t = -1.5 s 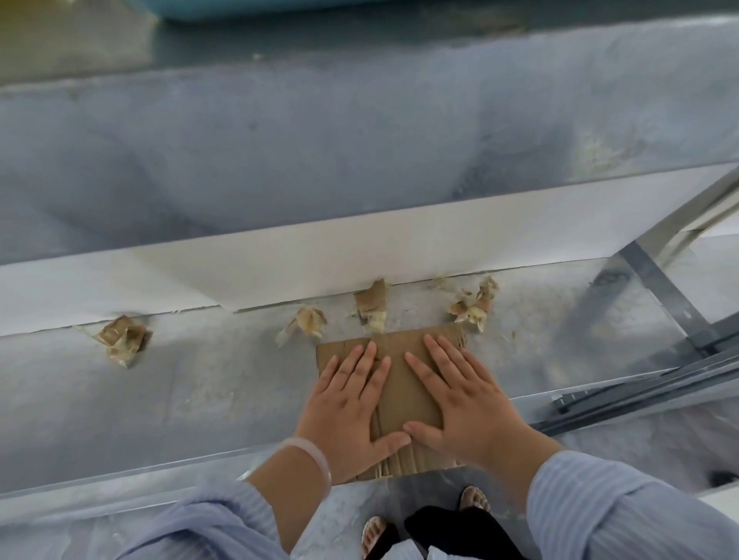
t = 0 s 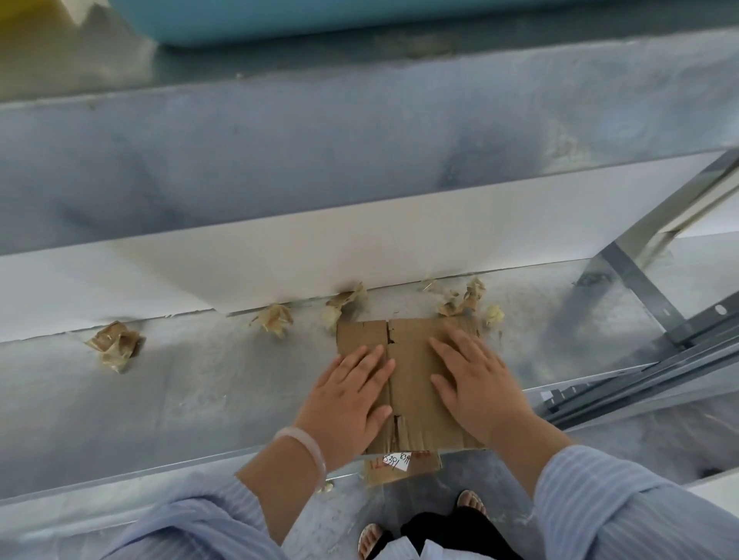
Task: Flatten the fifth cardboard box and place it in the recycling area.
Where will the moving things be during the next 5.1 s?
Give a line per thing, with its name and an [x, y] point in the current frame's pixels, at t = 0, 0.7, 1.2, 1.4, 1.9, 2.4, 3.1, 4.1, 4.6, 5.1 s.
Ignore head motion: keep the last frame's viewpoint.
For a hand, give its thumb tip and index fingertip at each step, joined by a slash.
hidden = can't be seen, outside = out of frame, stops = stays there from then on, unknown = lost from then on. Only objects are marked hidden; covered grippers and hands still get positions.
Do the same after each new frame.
flattened cardboard box with white label: [411, 386] [415, 402] [413, 384] [412, 384] [416, 393] [420, 367] [418, 407] [426, 408] [428, 418] [324, 448]
left hand: [387, 408]/[385, 367] [410, 410]/[396, 362] [402, 399]/[390, 359] [404, 396]/[392, 360] [363, 451]/[391, 396] [369, 339]/[342, 305] [379, 399]/[377, 367] [397, 425]/[371, 355] [386, 430]/[361, 377] [278, 458]/[245, 407]
right hand: [430, 371]/[431, 332] [414, 417]/[418, 362] [413, 413]/[419, 341] [416, 415]/[418, 342] [473, 448]/[438, 398] [477, 340]/[504, 288] [445, 381]/[447, 342] [447, 416]/[448, 345] [462, 425]/[462, 350] [365, 443]/[365, 365]

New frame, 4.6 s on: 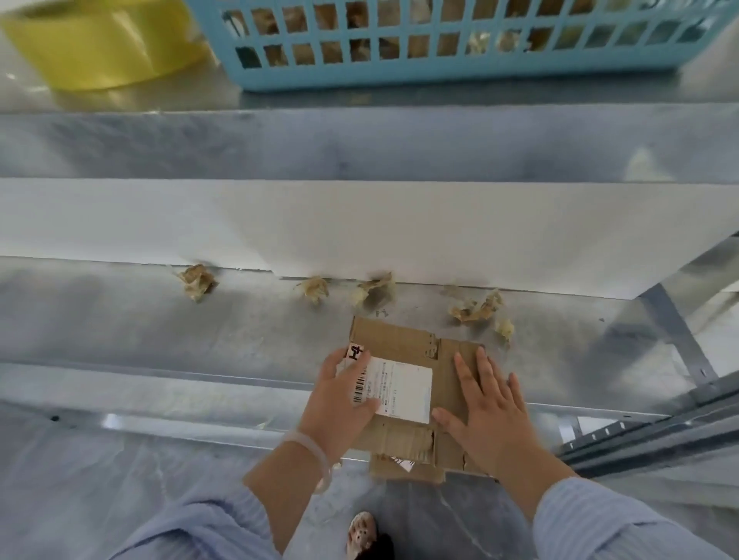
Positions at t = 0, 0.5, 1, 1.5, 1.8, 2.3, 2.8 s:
flattened cardboard box with white label: [413, 396] [319, 389] outside outside outside outside outside
left hand: [376, 396]/[366, 348] [283, 383]/[269, 340] outside outside outside outside outside
right hand: [438, 407]/[460, 349] [353, 396]/[369, 336] outside/[45, 329] outside outside outside outside

